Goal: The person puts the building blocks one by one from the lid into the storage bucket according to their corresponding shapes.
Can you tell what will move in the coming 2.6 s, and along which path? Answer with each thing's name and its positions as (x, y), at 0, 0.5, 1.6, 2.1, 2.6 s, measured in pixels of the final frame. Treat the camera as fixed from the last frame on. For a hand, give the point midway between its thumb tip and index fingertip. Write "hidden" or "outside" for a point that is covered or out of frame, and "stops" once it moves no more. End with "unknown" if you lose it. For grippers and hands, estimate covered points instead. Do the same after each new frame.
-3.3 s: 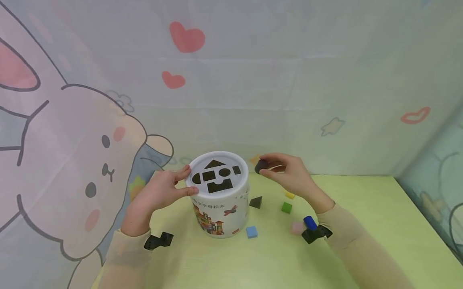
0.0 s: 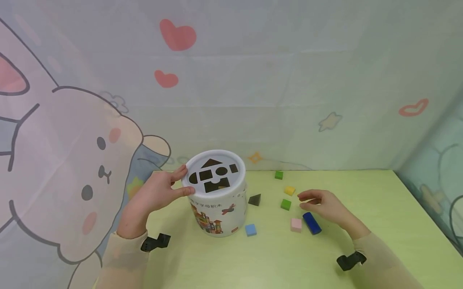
right hand: (293, 197) (302, 210) (302, 214) (303, 212) (301, 206)

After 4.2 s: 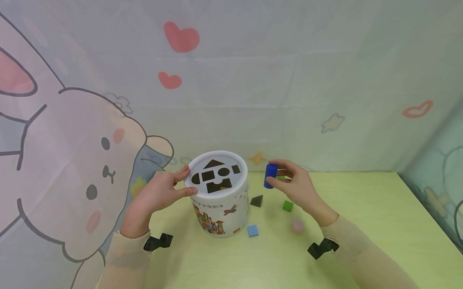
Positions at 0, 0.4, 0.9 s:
dark blue cylinder block: (271, 176) (261, 169) (247, 165)
right hand: (265, 170) (256, 163) (243, 159)

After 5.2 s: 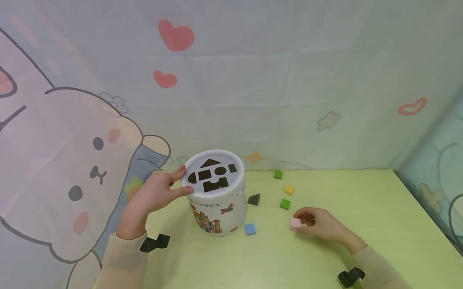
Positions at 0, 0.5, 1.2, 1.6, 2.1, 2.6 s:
pink cube block: (295, 224) (295, 224) (296, 224) (293, 219) (285, 205) (274, 187)
right hand: (289, 219) (290, 220) (290, 220) (287, 214) (282, 200) (271, 183)

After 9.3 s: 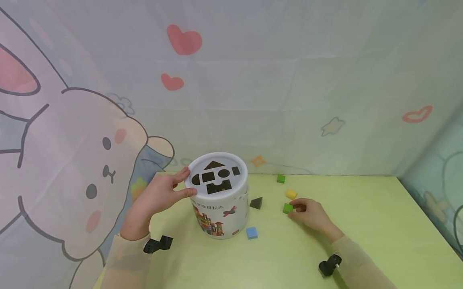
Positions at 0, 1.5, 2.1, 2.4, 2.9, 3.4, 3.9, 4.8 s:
green square block: (288, 209) (260, 166) (243, 165) (238, 167) hidden hidden hidden hidden
right hand: (284, 205) (258, 164) (241, 163) (235, 165) (235, 165) (236, 165) (240, 165) (288, 185)

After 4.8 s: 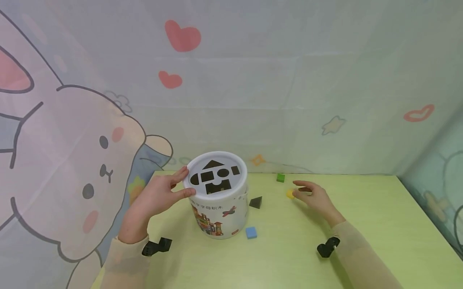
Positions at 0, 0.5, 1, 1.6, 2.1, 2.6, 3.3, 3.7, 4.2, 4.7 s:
yellow block: (291, 193) (291, 194) (291, 194) (293, 193) (295, 190) (287, 181) (249, 168) (223, 172) (200, 173) (195, 175)
right hand: (288, 184) (287, 190) (287, 191) (288, 189) (291, 186) (285, 178) (252, 165) (227, 168) (203, 170) (197, 172)

